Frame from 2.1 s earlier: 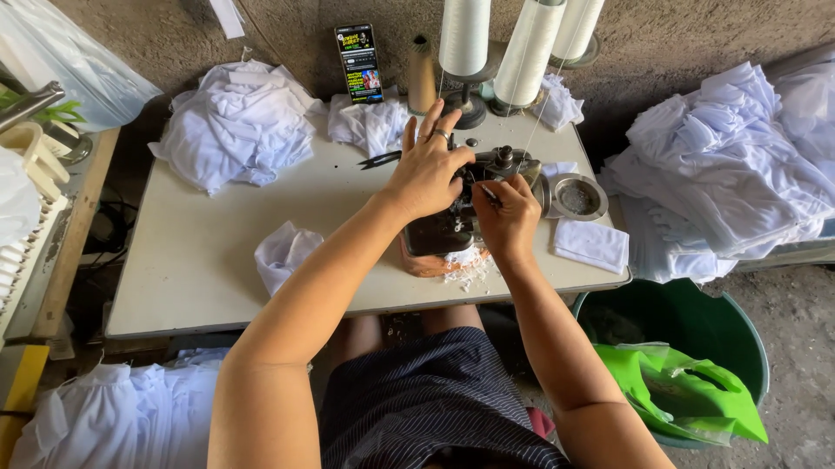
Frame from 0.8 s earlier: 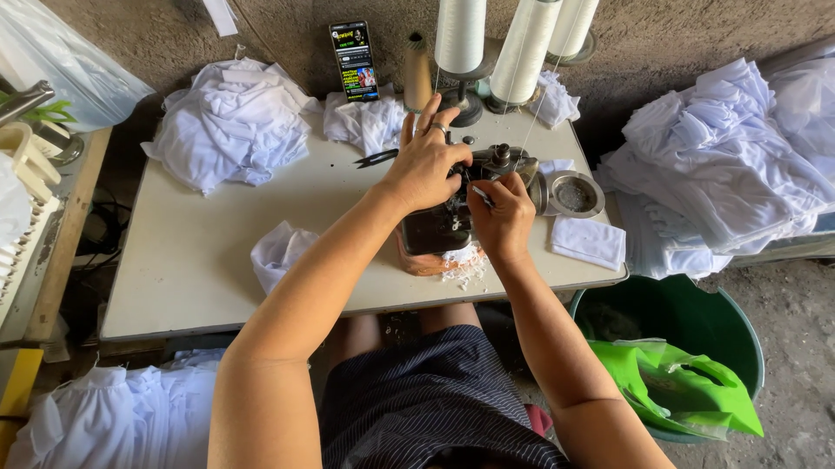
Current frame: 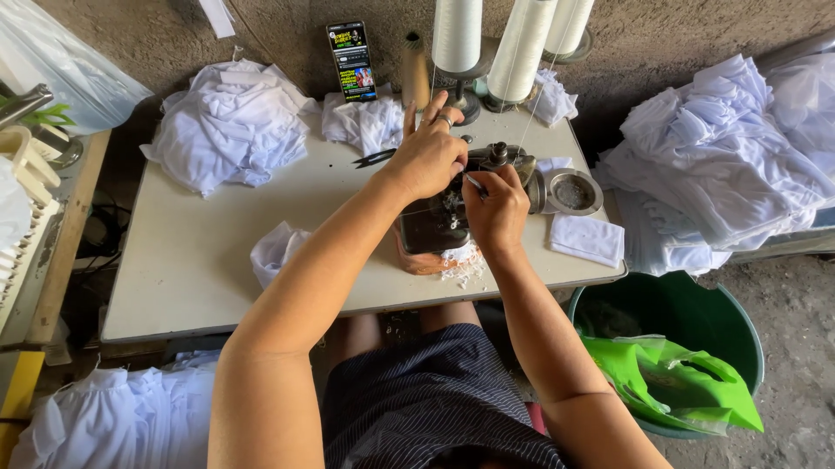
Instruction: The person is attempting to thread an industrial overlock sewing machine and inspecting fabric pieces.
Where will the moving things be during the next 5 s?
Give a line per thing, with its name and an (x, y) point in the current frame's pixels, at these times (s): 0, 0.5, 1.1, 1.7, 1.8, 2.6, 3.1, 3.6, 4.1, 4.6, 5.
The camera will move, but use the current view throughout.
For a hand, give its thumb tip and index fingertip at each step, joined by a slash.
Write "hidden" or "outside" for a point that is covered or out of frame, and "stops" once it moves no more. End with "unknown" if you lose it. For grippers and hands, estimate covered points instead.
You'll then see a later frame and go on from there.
metal tweezers: (478, 186) (536, 158) (475, 166) (473, 165) (473, 165) (471, 165) (470, 171) (552, 159) (465, 250) (479, 212) (472, 164)
white thread strand: hidden hidden (455, 169) (454, 171) (454, 171) (451, 170) (451, 170) (364, 204) (409, 211) (442, 197) (441, 181)
left hand: (462, 171)/(461, 170) (473, 132)/(470, 138) (435, 175)/(435, 169) (441, 177)/(439, 169) (441, 177)/(440, 170) (443, 175)/(441, 169) (439, 169)/(441, 169) (266, 251)/(270, 246) (410, 261)/(406, 265) (439, 211)/(430, 216) (426, 165)/(425, 165)
right hand: (471, 178)/(469, 176) (488, 151)/(486, 132) (471, 159)/(463, 159) (474, 158)/(469, 161) (475, 158)/(470, 162) (472, 157)/(467, 161) (468, 162)/(467, 164) (518, 138)/(518, 130) (412, 277)/(409, 257) (454, 209)/(448, 208) (473, 156)/(467, 160)

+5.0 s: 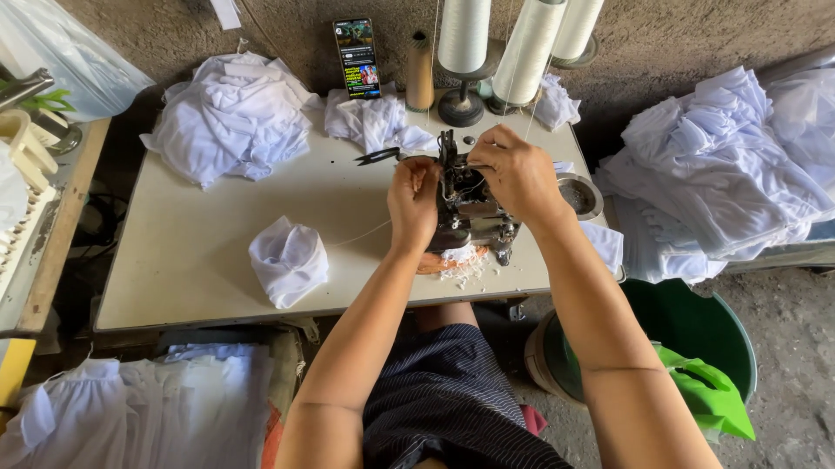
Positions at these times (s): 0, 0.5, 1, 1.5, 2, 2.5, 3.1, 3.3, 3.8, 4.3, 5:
metal tweezers: (478, 167) (470, 165) (466, 167) (466, 167) (541, 158) (517, 197) (504, 202) (499, 202) (494, 209) (496, 236) (489, 209)
white thread strand: (446, 182) (448, 168) (449, 167) (446, 168) (371, 189) (410, 180) (431, 175) (421, 184) (422, 180) (432, 175) (444, 169)
left hand: (431, 166)/(430, 166) (443, 172)/(440, 167) (445, 170)/(443, 163) (436, 167)/(436, 168) (268, 223)/(272, 228) (333, 169)/(336, 181) (415, 175)/(408, 169) (394, 178)/(387, 172) (395, 174)/(386, 168) (426, 187)/(416, 175) (439, 174)/(437, 172)
right hand: (479, 159)/(473, 163) (481, 157)/(471, 161) (476, 159)/(466, 161) (464, 159)/(460, 155) (517, 144)/(519, 135) (522, 167)/(495, 172) (493, 195)/(498, 193) (486, 193)/(489, 190) (485, 198)/(485, 199) (474, 210)/(471, 213) (479, 196)/(480, 196)

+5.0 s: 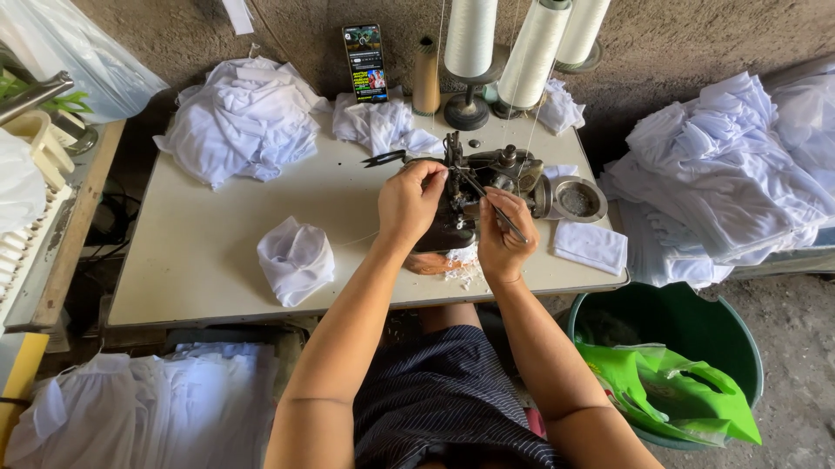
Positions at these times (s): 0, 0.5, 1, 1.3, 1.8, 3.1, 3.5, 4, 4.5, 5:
metal tweezers: (496, 208) (501, 218) (503, 237) (496, 240) (488, 246) (483, 251) (472, 345) (457, 321) (441, 297) (495, 138)
white thread strand: (451, 171) (450, 174) (455, 181) (457, 183) (450, 177) (459, 222) (448, 209) (467, 242) (447, 226) (444, 189)
left hand: (446, 175)/(444, 173) (445, 179)/(442, 171) (449, 185)/(436, 176) (452, 187)/(440, 173) (442, 190)/(436, 177) (434, 289)/(429, 278) (445, 248)/(448, 243) (494, 347)/(494, 346) (451, 196)/(452, 194) (441, 201)/(443, 198)
right hand: (486, 196)/(487, 196) (490, 200)/(484, 204) (481, 210)/(476, 217) (474, 210)/(468, 217) (468, 216)/(462, 223) (456, 257)/(446, 268) (471, 353)/(463, 352) (484, 215)/(465, 211) (436, 303)/(434, 304) (502, 166)/(523, 160)

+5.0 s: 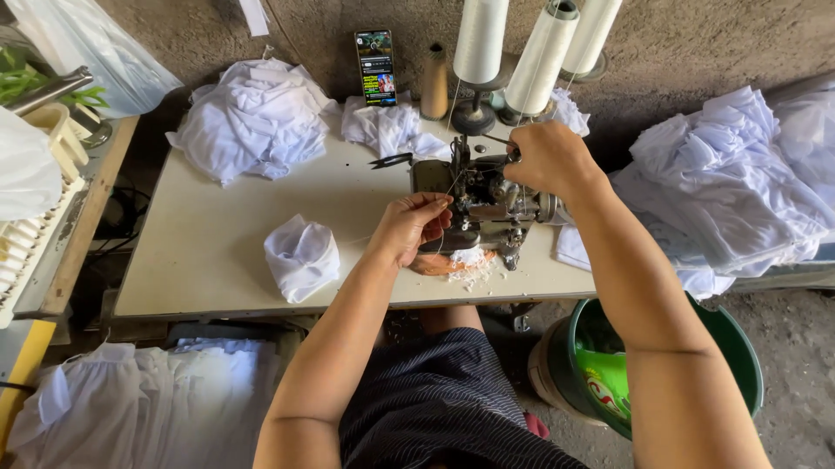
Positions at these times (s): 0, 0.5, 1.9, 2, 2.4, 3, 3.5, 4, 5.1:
metal tweezers: (502, 142) (493, 146) (540, 286) (534, 281) (504, 279) (672, 319) (651, 269) (517, 148) (492, 251)
white thread strand: (451, 190) (427, 194) (477, 256) (478, 258) (472, 236) (457, 209) (452, 190) (456, 184) (467, 229)
left hand: (448, 202)/(449, 200) (394, 215)/(400, 217) (475, 265)/(487, 265) (478, 264)/(489, 266) (478, 270)/(475, 265) (447, 254)/(455, 244) (393, 211)/(410, 220) (446, 197)/(448, 198) (473, 340)/(473, 344)
right hand: (508, 170)/(530, 165) (510, 177)/(515, 163) (509, 274)/(502, 274) (499, 275)/(493, 276) (478, 273)/(469, 281) (671, 331)/(662, 340) (638, 267)/(653, 293) (514, 173)/(526, 156) (467, 257)/(455, 253)

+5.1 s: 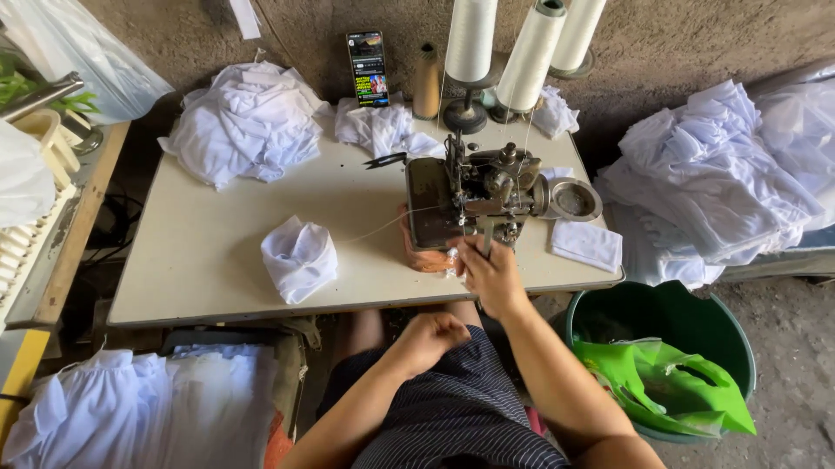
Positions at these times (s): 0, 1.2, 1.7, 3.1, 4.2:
metal tweezers: (487, 242) (521, 200) (510, 209) (471, 174) (469, 182)
white thread strand: (462, 221) (473, 191) (475, 209) (455, 174) (455, 175)
left hand: (470, 332)/(471, 335) (486, 224)/(479, 196) (476, 220)/(477, 211) (450, 178)/(450, 171) (459, 177)/(455, 170)
right hand: (463, 249)/(450, 245) (474, 208)/(478, 215) (464, 223)/(469, 226) (491, 160)/(485, 167) (486, 165)/(481, 172)

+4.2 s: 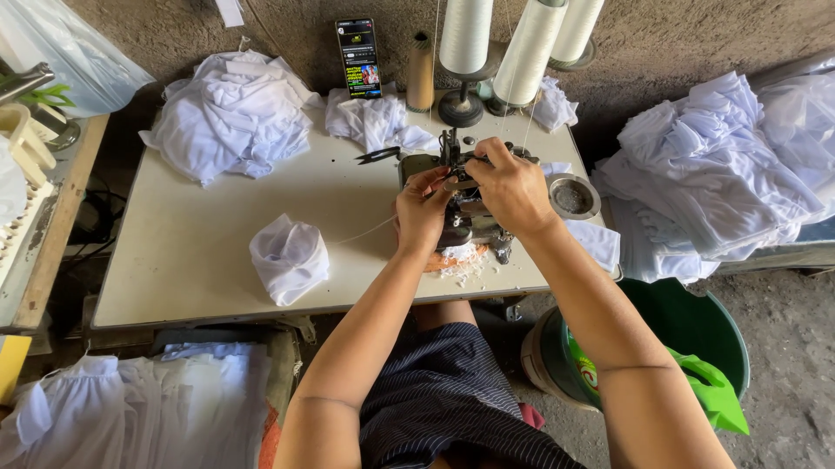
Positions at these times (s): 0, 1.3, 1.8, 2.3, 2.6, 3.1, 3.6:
metal tweezers: (465, 184) (493, 201) (461, 204) (431, 234) (428, 242) (429, 245) (433, 251)
white thread strand: (450, 176) (407, 205) (437, 222) (445, 179) (445, 181) stops
left hand: (455, 178)/(450, 170) (343, 203)/(344, 209) (423, 256)/(425, 257) (443, 178)/(443, 171) (443, 182)/(444, 178) (441, 185)/(442, 181) (442, 189)/(445, 187)
right hand: (483, 166)/(477, 173) (481, 192)/(480, 193) (440, 203)/(438, 201) (427, 228)/(426, 224) (430, 238)/(428, 226) (432, 238)/(428, 228) (440, 244)/(432, 230)

